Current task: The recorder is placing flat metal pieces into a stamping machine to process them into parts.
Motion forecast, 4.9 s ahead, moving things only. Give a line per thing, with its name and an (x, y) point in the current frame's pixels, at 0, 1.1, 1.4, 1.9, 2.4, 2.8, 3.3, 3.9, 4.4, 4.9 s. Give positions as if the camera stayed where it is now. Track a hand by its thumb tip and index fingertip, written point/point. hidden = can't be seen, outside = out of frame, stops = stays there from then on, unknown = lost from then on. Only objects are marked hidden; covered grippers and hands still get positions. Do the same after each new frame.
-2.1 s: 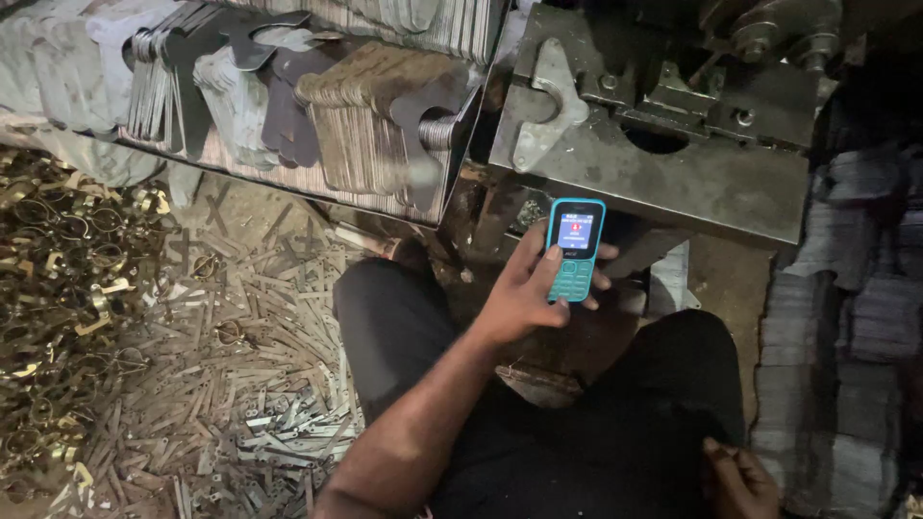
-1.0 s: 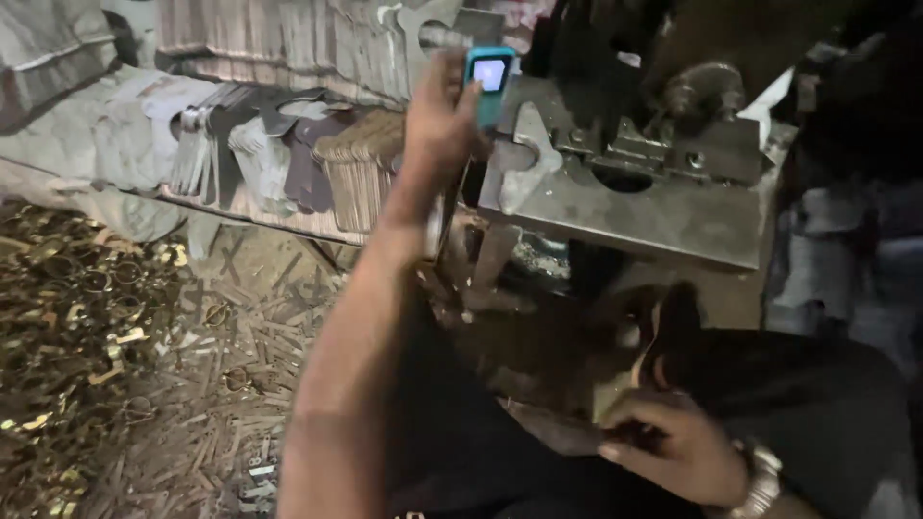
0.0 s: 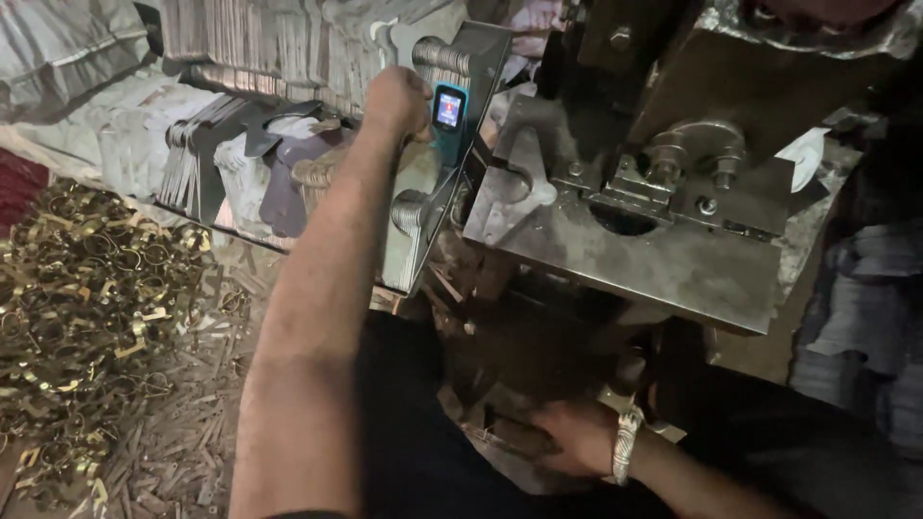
stack of notched metal plates: (401, 202) (401, 202) (401, 202) (389, 188) (396, 178) (394, 177) (397, 181) (408, 235) (571, 257) (600, 310)
left hand: (427, 110)/(423, 98) (353, 196)/(280, 169) (366, 193)/(280, 161) (389, 186)/(287, 141) (396, 209)/(308, 138) (399, 198)/(329, 140) (408, 192)/(354, 151) (420, 291)/(380, 260) (611, 297)/(552, 249) (614, 321)/(614, 253)
right hand: (544, 465)/(531, 422) (548, 456)/(537, 415) (546, 454)/(537, 419) (542, 453)/(532, 417) (540, 445)/(528, 401) (541, 447)/(531, 405) (539, 448)/(532, 402) (511, 424)/(501, 378) (564, 360)/(561, 318) (598, 354)/(583, 316)

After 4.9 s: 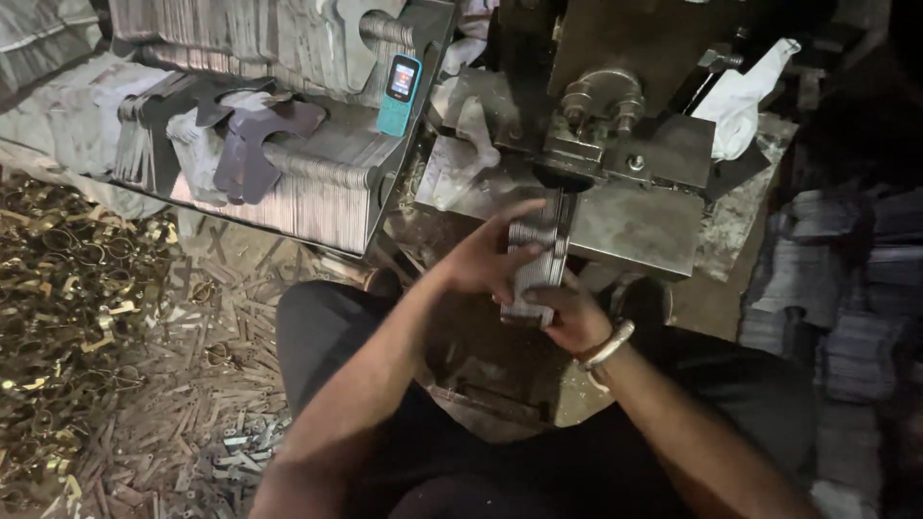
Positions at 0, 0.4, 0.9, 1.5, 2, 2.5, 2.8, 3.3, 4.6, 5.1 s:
stack of notched metal plates: (537, 259) (527, 259) (518, 261) (521, 257) (520, 263) (497, 275) (457, 188) (475, 126) (443, 135) (443, 135)
notched metal plate: hidden hidden hidden hidden hidden hidden hidden hidden (436, 146) (486, 149)
left hand: (537, 258)/(539, 202) (540, 248)/(547, 225) (535, 251)/(539, 232) (536, 253)/(542, 234) (539, 261)/(544, 238) (535, 269)/(537, 249) (500, 198)/(507, 189) (489, 162)/(496, 146) (471, 169)/(456, 151) (487, 193)/(495, 164)
right hand: (528, 292)/(517, 262) (526, 297)/(509, 277) (544, 278)/(554, 279) (555, 272)/(567, 257) (544, 272)/(559, 256) (538, 280)/(544, 271) (497, 213)/(495, 206) (480, 173)/(476, 173) (562, 301)/(576, 283) (566, 312)/(579, 291)

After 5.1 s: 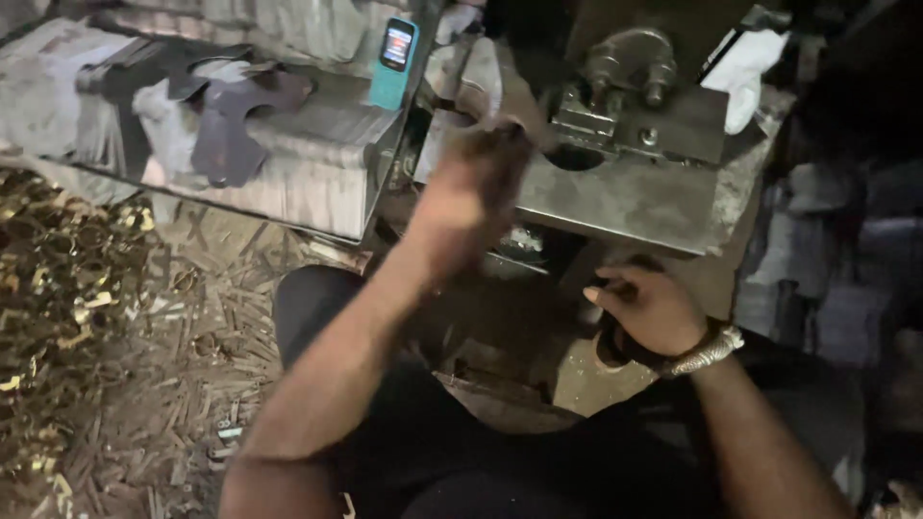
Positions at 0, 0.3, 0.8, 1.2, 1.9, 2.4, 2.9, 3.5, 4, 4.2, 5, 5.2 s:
notched metal plate: (516, 123) (602, 156) (573, 165) (577, 191) (581, 179) (574, 160) (567, 173) (577, 177) (600, 162) (599, 162) (619, 176) (629, 196)
left hand: (516, 171)/(526, 140) (575, 246)/(604, 212) (586, 235)/(603, 198) (582, 224)/(594, 192) (589, 230)/(603, 197) (591, 251)/(604, 208) (599, 245)/(610, 209) (590, 243)/(603, 208) (592, 245)/(599, 212) (599, 249)/(604, 217) (599, 235)/(591, 199) (509, 160)/(508, 130)
right hand: (590, 298)/(601, 275) (584, 302)/(598, 283) (550, 327)/(563, 309) (553, 373)/(561, 352) (555, 363)/(544, 344) (559, 358)/(541, 338) (566, 387)/(552, 352) (583, 382)/(573, 339) (645, 195)/(643, 185) (640, 204)/(632, 188) (611, 235)/(610, 218) (625, 197)/(607, 208)

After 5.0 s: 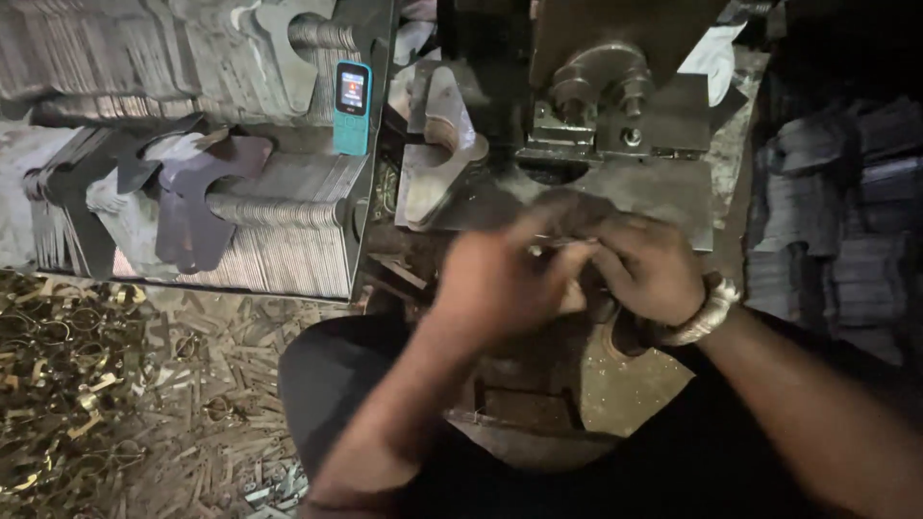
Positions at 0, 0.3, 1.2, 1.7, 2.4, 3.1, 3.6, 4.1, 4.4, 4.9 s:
notched metal plate: (565, 219) (591, 217) (579, 216) (692, 171) (687, 161) (687, 161) (687, 161) (687, 161) hidden hidden
notched metal plate: hidden (474, 133) (528, 195) (597, 174) (574, 177) (557, 219) (558, 223) (681, 210) (688, 171) (670, 160)
notched metal plate: hidden hidden hidden hidden hidden (441, 127) (449, 123) (583, 184) (584, 180) (574, 178)
left hand: (571, 255)/(555, 216) (462, 187)/(455, 155) (518, 255)/(513, 252) (573, 250)/(576, 218) (578, 247)/(576, 221) (463, 193)/(451, 154) (463, 188)/(462, 155) (577, 246)/(578, 219) stops
right hand: (587, 246)/(581, 228) (596, 198)/(579, 212) (602, 200)/(594, 197) (714, 163)/(719, 160) (596, 249)/(569, 204) (589, 183)/(576, 193) (587, 182)/(575, 194) (697, 198)/(695, 202) (708, 157)/(721, 152) (660, 175)/(658, 159)

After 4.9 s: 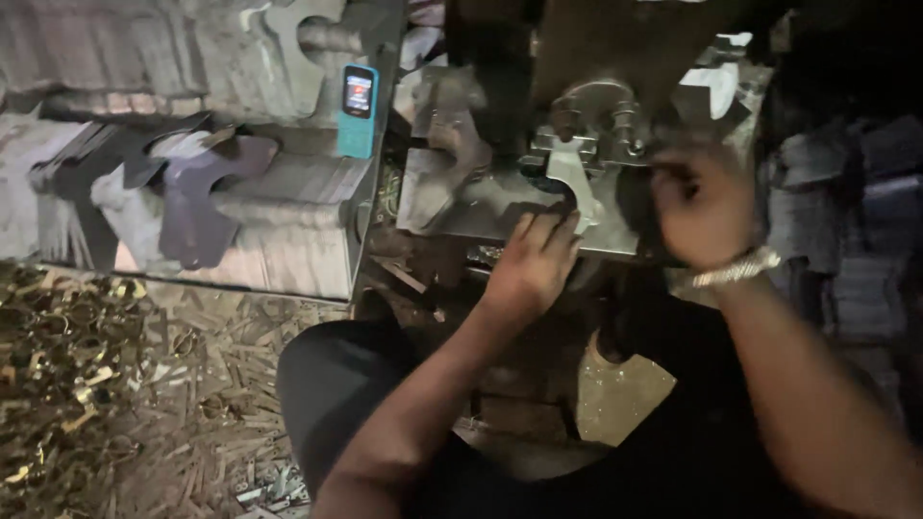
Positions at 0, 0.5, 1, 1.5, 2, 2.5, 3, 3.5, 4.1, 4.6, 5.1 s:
notched metal plate: (574, 180) (553, 233) (562, 223) (561, 219) (689, 181) (687, 163) (687, 163) (687, 163) (687, 163) hidden hidden
notched metal plate: hidden hidden (453, 134) (502, 200) (580, 185) (579, 183) (564, 222) (565, 212) (576, 213) (700, 183) (674, 202)
notched metal plate: hidden hidden hidden hidden hidden hidden hidden (449, 130) (527, 192) (593, 188) (595, 179)
left hand: (576, 248)/(574, 218) (525, 228)/(513, 203) (461, 196)/(454, 161) (528, 275)/(542, 247) (579, 252)/(577, 215) (578, 250)/(575, 219) (563, 261)/(543, 221) (457, 192)/(454, 159) (546, 265)/(560, 226) (580, 267)/(583, 233) (583, 253)/(585, 218)
right hand: (662, 179)/(661, 161) (581, 251)/(579, 249) (582, 185)/(570, 196) (588, 199)/(580, 199) (714, 164)/(722, 166) (648, 192)/(647, 169) (587, 260)/(589, 246) (581, 177)/(573, 182) (592, 195)/(584, 198) (732, 173)/(749, 173) (696, 156)/(713, 148)

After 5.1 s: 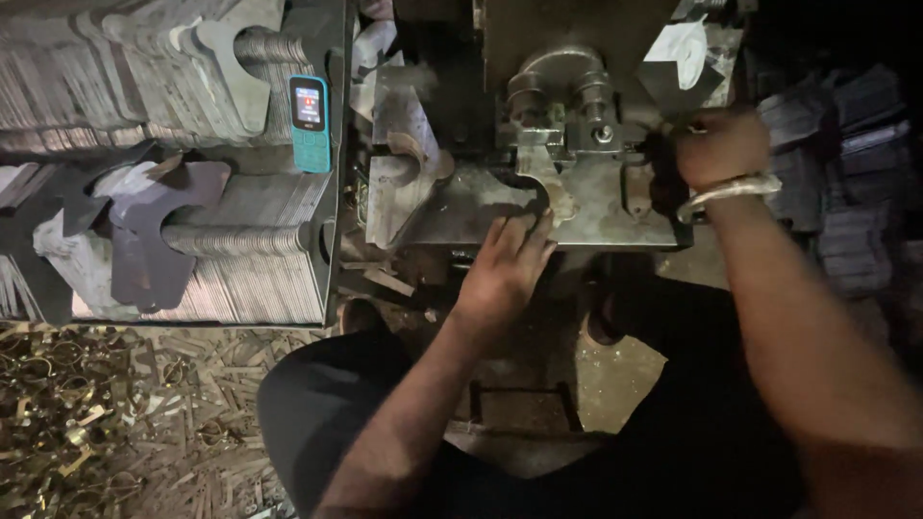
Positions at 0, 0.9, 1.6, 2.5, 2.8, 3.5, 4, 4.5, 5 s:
notched metal plate: (649, 180) (654, 159) (654, 159) hidden hidden hidden hidden hidden hidden
notched metal plate: (545, 182) (496, 254) (511, 219) (650, 160) (637, 167) (637, 167) hidden hidden hidden
notched metal plate: hidden hidden (390, 146) (531, 184) (529, 180) (520, 207) (580, 224) (609, 209) (643, 192)
notched metal plate: hidden hidden hidden hidden hidden hidden (444, 126) (417, 142) (537, 186)
left hand: (554, 251)/(551, 214) (537, 269)/(525, 232) (408, 205)/(392, 174) (541, 248)/(534, 211) (543, 254)/(535, 223) (551, 272)/(532, 234) (454, 220)/(455, 211) (454, 194)/(452, 145) (546, 258)/(544, 223)
right hand: (668, 127)/(686, 116) (561, 258)/(551, 240) (541, 169)/(534, 184) (687, 137)/(689, 137) (669, 121)/(688, 107) (560, 251)/(540, 222) (599, 220)/(582, 197) (543, 217)/(529, 190) (670, 184)/(672, 178)

